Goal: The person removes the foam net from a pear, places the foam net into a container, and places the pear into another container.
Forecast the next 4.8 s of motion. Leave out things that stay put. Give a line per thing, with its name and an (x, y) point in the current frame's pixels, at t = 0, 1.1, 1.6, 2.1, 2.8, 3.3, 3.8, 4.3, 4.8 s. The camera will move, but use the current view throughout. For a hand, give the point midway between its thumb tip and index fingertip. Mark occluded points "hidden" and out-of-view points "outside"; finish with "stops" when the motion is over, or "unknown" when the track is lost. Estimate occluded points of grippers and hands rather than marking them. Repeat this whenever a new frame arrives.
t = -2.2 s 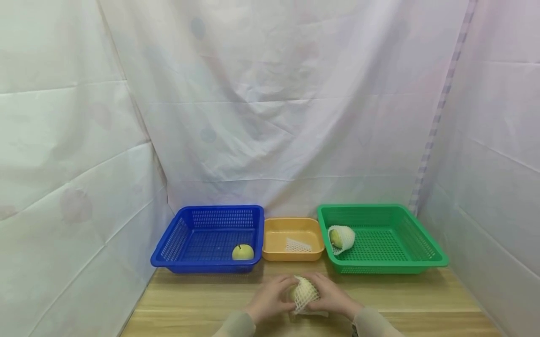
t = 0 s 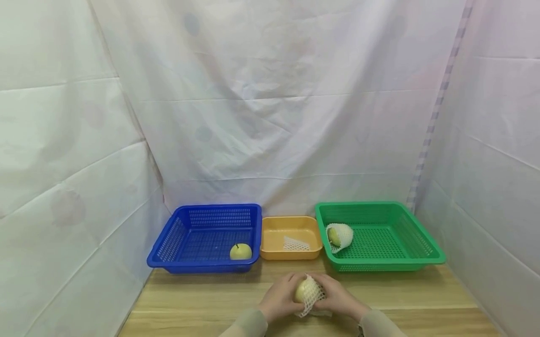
yellow pear: (307, 292) (303, 292) (298, 292) (294, 288) (292, 277) stops
white foam net: (314, 295) (311, 294) (307, 294) (303, 291) (300, 280) stops
left hand: (307, 295) (302, 293) (298, 294) (293, 290) (291, 280) stops
right hand: (309, 293) (307, 294) (306, 294) (303, 291) (297, 281) (298, 279) (301, 280) stops

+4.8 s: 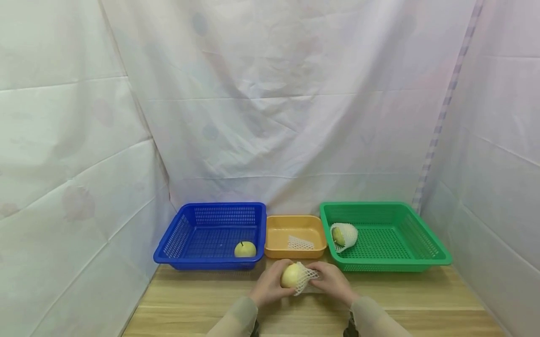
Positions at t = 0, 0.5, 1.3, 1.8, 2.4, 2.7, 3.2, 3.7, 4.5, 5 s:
yellow pear: (294, 276) (292, 276) (286, 277) (282, 279) (278, 280) stops
white foam net: (307, 278) (309, 278) (312, 277) (313, 276) (314, 276) (310, 274) (307, 257) (300, 236) stops
left hand: (296, 280) (295, 280) (287, 280) (283, 282) (279, 283) stops
right hand: (308, 278) (311, 277) (316, 275) (317, 274) (316, 274) (313, 270) (314, 252) (308, 235) (308, 239) (310, 233)

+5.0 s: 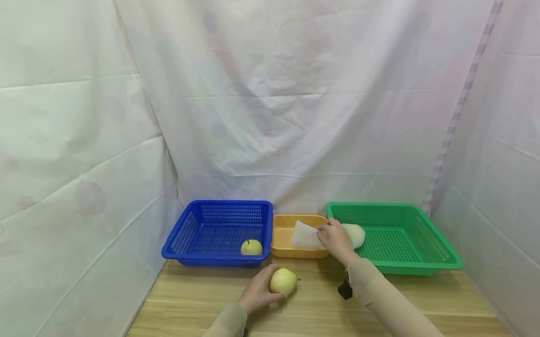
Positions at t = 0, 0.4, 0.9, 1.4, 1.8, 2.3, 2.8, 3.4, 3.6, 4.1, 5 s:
right hand: (317, 233) (317, 227) (314, 228) (308, 233) (308, 241) (303, 233) (301, 240) (301, 243) (301, 240) (302, 237) (324, 244)

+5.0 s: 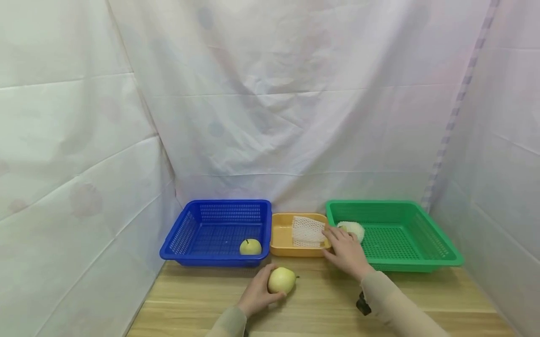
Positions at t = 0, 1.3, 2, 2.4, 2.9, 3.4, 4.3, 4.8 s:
yellow pear: (282, 281) hidden (281, 281) (282, 281) (285, 282) (289, 279) (291, 272) (289, 264)
right hand: (323, 243) (344, 259) (347, 262) stops

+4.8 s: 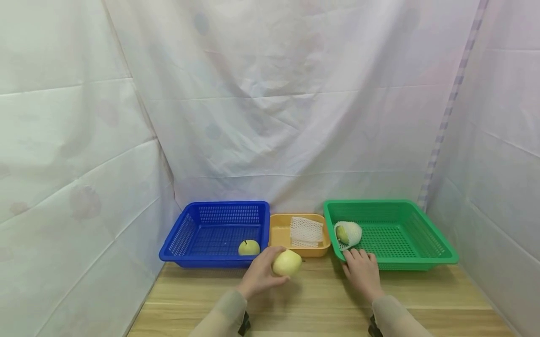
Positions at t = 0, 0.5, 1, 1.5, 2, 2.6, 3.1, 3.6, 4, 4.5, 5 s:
yellow pear: (287, 264) (283, 257) (277, 248) (268, 235) (261, 228) (255, 221) (250, 218) (243, 219) (239, 223) (234, 231) (230, 238)
left hand: (287, 266) (284, 259) (279, 249) (269, 237) (261, 228) (255, 221) (249, 218) (244, 220) (239, 224) (234, 231) (231, 238)

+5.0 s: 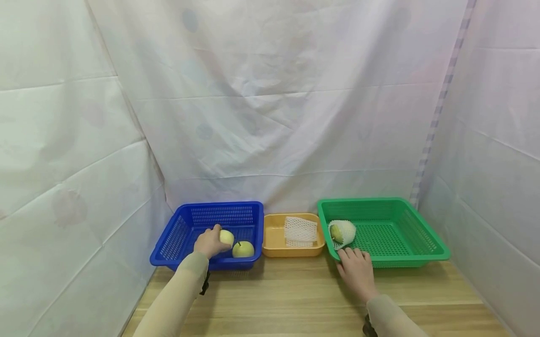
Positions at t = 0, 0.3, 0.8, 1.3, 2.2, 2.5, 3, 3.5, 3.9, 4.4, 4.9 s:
yellow pear: (224, 240) (224, 241) (223, 246) (223, 247) (222, 250) (221, 251) (221, 251) (221, 251) (220, 251) (218, 250) (213, 249)
left hand: (224, 240) (224, 242) (224, 247) (224, 248) (223, 250) (222, 250) (221, 251) (221, 251) (221, 252) (220, 249) (218, 248)

